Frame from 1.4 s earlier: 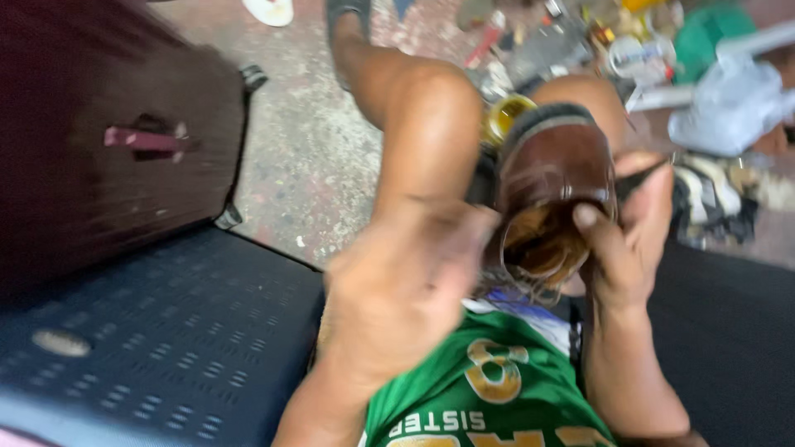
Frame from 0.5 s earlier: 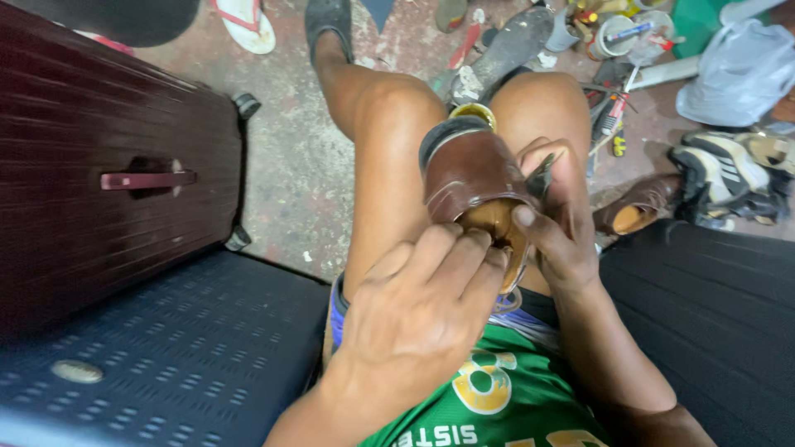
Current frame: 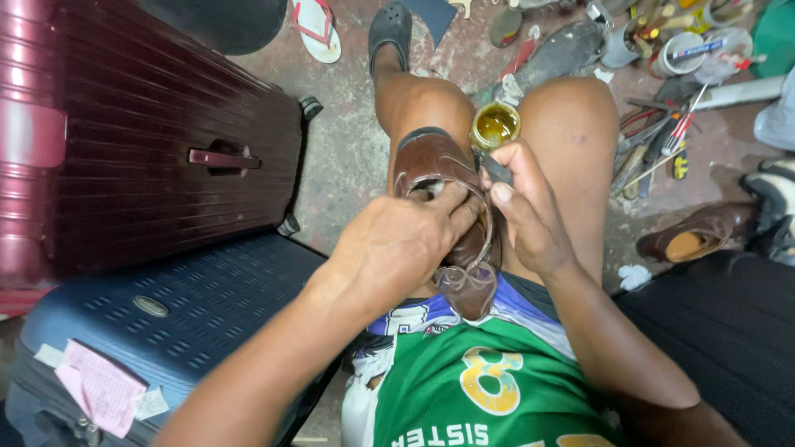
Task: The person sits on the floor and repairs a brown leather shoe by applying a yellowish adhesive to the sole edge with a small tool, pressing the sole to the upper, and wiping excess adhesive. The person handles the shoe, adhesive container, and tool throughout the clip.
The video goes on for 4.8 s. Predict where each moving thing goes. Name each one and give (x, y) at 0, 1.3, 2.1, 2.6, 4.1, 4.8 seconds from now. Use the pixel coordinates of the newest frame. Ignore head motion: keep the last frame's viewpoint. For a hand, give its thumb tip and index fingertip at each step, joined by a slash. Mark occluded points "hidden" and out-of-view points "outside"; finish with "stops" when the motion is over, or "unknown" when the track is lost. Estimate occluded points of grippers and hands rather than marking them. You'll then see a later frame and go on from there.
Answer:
brown leather shoe: (447, 217) (416, 245) (422, 272) (428, 278) (430, 269) (425, 259)
flat metal applicator tool: (494, 168) (503, 221) (486, 256) (484, 264) (486, 253) (476, 261)
left hand: (434, 244)/(470, 197) (365, 267)/(368, 251) (420, 259)/(411, 238) (421, 267)/(412, 248) (440, 309)/(430, 260) (443, 307)/(429, 264)
right hand: (500, 190)/(489, 174) (470, 255)/(490, 228) (460, 269)/(482, 249) (458, 271)/(481, 251) (458, 271)/(481, 242) (468, 276)/(483, 245)

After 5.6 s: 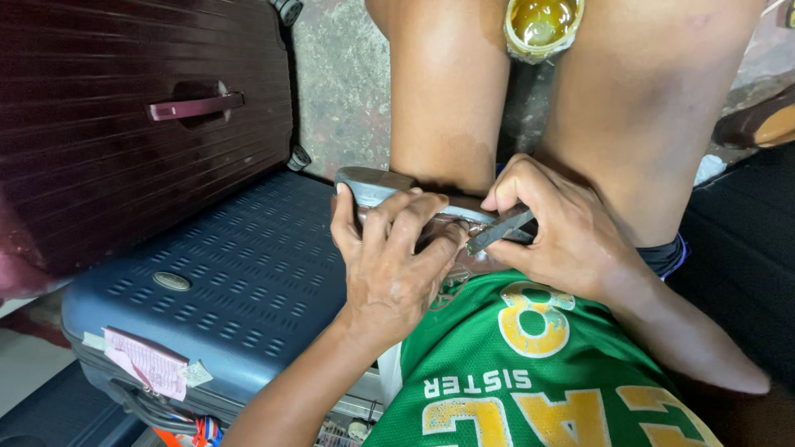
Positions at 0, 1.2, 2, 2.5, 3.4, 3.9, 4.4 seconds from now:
brown leather shoe: (445, 227) (446, 230) (447, 237) (448, 237) (415, 242) (424, 238) (435, 234)
flat metal applicator tool: (499, 230) (504, 226) (527, 248) (526, 249) (511, 235) (511, 233) (524, 214)
left hand: (455, 252)/(452, 238) (460, 237)/(441, 209) (458, 224)/(448, 195) (463, 212)/(445, 192) (339, 155)/(366, 140) (354, 153)/(382, 137) (354, 145)/(392, 128)
right hand: (488, 244)/(509, 203) (486, 239)/(517, 204) (475, 230)/(522, 213) (476, 227)/(520, 212) (464, 245)/(509, 210) (456, 233)/(504, 205) (462, 226)/(514, 194)

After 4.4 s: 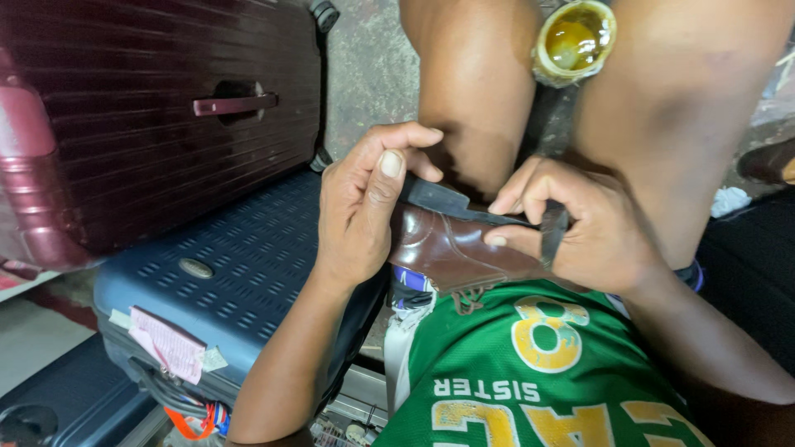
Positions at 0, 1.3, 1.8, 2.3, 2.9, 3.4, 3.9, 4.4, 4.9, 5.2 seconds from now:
brown leather shoe: (462, 246) (487, 211) (442, 223) (502, 202) (462, 227) (446, 237) (466, 237) (477, 229) (474, 230) (469, 228)
flat metal applicator tool: (551, 232) (666, 143) hidden hidden hidden hidden hidden hidden hidden hidden
small white cloth: (729, 200) (729, 200) hidden hidden (788, 118) (494, 208) (528, 213) (569, 226) (582, 215) (515, 201)
left hand: (393, 156)/(428, 140) (386, 89)/(384, 127) (247, 149)/(321, 112) (371, 107)/(431, 88) (384, 110)/(426, 99) (408, 115)/(428, 106) (449, 127)/(448, 112) (453, 130)/(457, 103) (429, 124)/(449, 99) (431, 123)/(449, 98)
right hand: (488, 239)/(543, 212) (650, 143)/(644, 152) (659, 154)/(679, 158) (667, 83)/(667, 85) outside (472, 196)/(487, 187) (511, 202)/(529, 196) (553, 221)/(580, 207) (558, 191)/(563, 185) (476, 203)/(500, 186)

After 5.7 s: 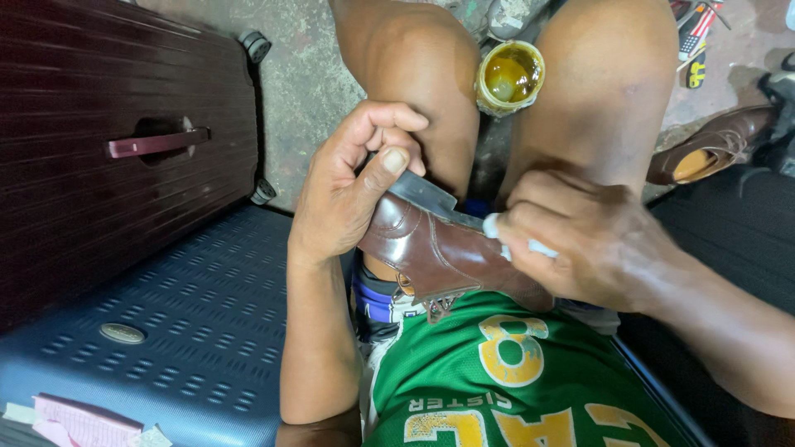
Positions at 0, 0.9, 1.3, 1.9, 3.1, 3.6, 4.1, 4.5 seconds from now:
brown leather shoe: (450, 248) (454, 250) (444, 247) (434, 234) (443, 243) (443, 252) (438, 259) (423, 253)
left hand: (404, 152)/(417, 125) (424, 201)/(427, 153) (402, 171)/(396, 128) (434, 264)/(427, 243) (433, 253)/(419, 227) (420, 265)/(412, 227) (421, 274)/(410, 232) (417, 277)/(414, 236)
right hand: (507, 240)/(508, 226) (476, 260)/(488, 232) (473, 244)/(486, 226) (468, 248)/(483, 232) (484, 261)/(452, 240) (469, 299)/(456, 238) (458, 318)/(456, 249) (467, 288)/(452, 236)

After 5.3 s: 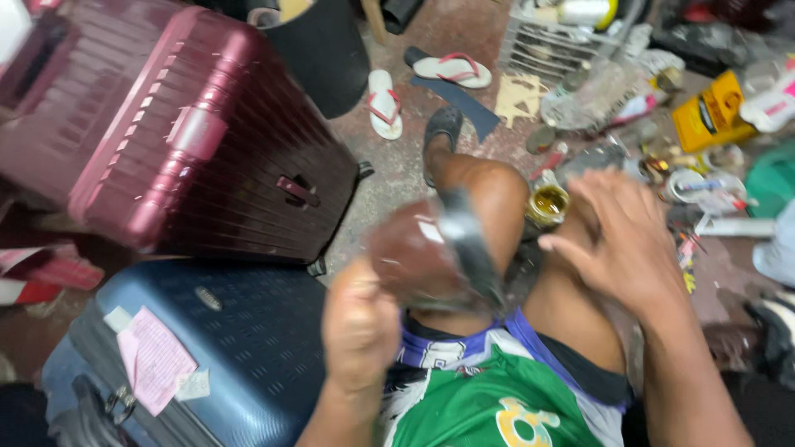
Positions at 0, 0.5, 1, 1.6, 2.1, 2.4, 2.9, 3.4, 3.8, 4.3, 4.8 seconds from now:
brown leather shoe: (435, 255) (335, 195) (373, 252) (361, 155) (463, 220) (472, 225) (471, 217) (479, 207) (474, 203) stops
glass jar of yellow adhesive: (547, 205) (553, 202) (604, 177) (606, 181) (606, 203) (600, 200) (582, 200) (579, 213) stops
left hand: (359, 309)/(412, 247) (285, 199)/(311, 197) (340, 225)/(357, 226) (244, 180)/(309, 124) (338, 232)/(383, 198) (383, 268)/(400, 284) (499, 278)/(475, 240) (508, 266)/(482, 216) (490, 252)/(480, 209) (477, 223)/(472, 208) (476, 211)/(448, 177)
right hand: (550, 248)/(577, 186) (543, 222)/(557, 172) (587, 193)/(619, 148) (591, 201)/(630, 135) (621, 210)/(636, 174) (601, 211)/(637, 173) (583, 210)/(627, 171) (575, 222)/(627, 180) (568, 229)/(626, 184) (571, 232)/(627, 186) (573, 233)/(628, 187)

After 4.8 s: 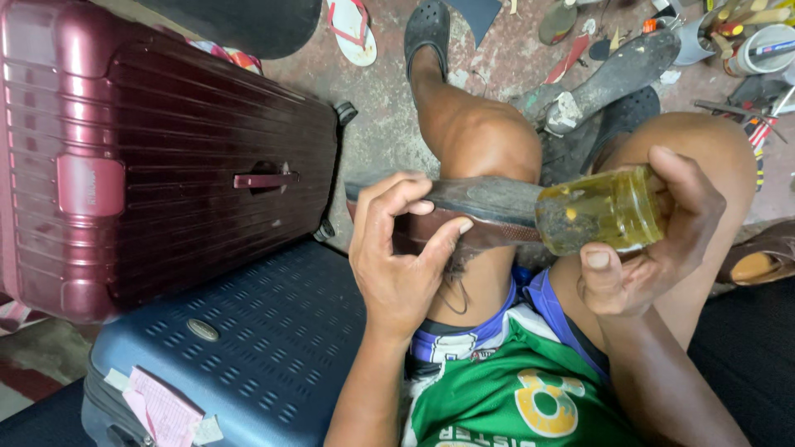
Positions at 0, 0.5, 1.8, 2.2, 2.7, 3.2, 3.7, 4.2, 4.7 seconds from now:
brown leather shoe: (462, 214) (469, 219) (459, 235) (450, 234) (427, 261) (536, 216) (586, 156) (573, 162) (555, 179)
glass jar of yellow adhesive: (600, 211) (605, 216) (604, 215) (597, 231) (727, 269) outside (686, 211) (628, 214) (660, 126)
left hand: (465, 224)/(424, 188) (471, 225)/(455, 194) (353, 279)/(378, 271) (324, 227)/(368, 180) (259, 260)/(315, 181) (525, 196)/(517, 160) (596, 148)/(589, 133) (585, 164)/(577, 159) (566, 176)/(549, 170)
right hand: (590, 251)/(668, 169) (595, 251)/(671, 171) (595, 255)/(666, 167) (590, 278)/(658, 185) (741, 315)/(777, 206) outside (671, 209)/(716, 200) (613, 218)/(647, 208) (644, 138)/(683, 111)

